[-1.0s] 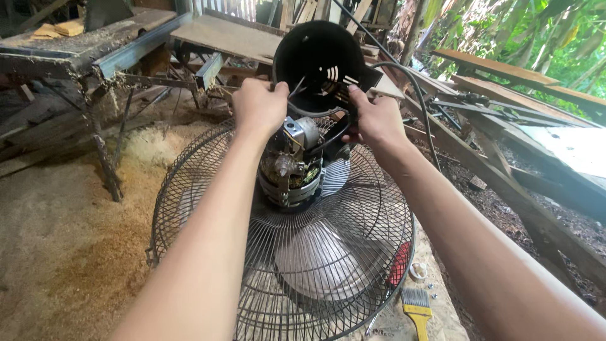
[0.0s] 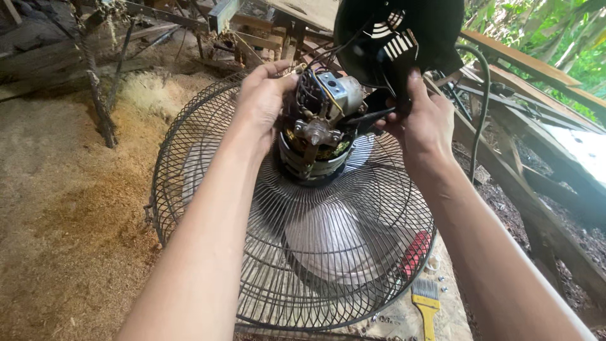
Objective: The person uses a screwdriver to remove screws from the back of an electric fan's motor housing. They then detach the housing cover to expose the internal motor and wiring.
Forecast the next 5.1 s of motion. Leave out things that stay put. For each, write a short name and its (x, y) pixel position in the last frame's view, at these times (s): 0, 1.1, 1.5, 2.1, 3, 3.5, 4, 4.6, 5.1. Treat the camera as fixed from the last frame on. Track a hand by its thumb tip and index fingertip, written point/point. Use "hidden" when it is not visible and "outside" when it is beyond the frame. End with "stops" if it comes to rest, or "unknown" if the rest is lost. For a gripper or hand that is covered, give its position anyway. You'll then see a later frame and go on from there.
black motor housing cover: (398, 36) (403, 43) (404, 44) (406, 46) stops
left hand: (294, 77)/(294, 64) (288, 82)/(274, 60) (286, 86)/(272, 67) (283, 81)/(273, 65) (288, 143)/(280, 115) (296, 149)/(290, 126) (296, 150)/(287, 126) (293, 147)/(290, 122) (299, 130)/(297, 116)
right hand: (416, 73)/(394, 90) (409, 88)/(395, 99) (409, 91)/(393, 102) (409, 94)/(394, 101) (380, 143)/(370, 143) (353, 153)/(348, 154) (330, 146)/(330, 125) (327, 142)/(332, 128) (331, 142)/(333, 131)

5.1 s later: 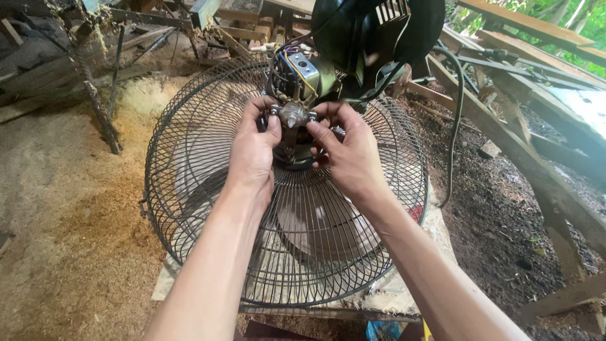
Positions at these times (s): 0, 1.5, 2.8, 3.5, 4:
black motor housing cover: (377, 28) (366, 13) (364, 8) (353, 3) (333, 13)
black power cord: (460, 97) (483, 86) (489, 77) (405, 27) (375, 62)
left hand: (280, 117)/(277, 103) (403, 59)/(401, 56) (390, 56)/(379, 73) (377, 39)/(376, 51) (334, 33)/(341, 50)
right hand: (310, 125)/(313, 114) (419, 55)/(415, 74) (415, 47)/(416, 67) (419, 8)/(413, 45) outside/(398, 31)

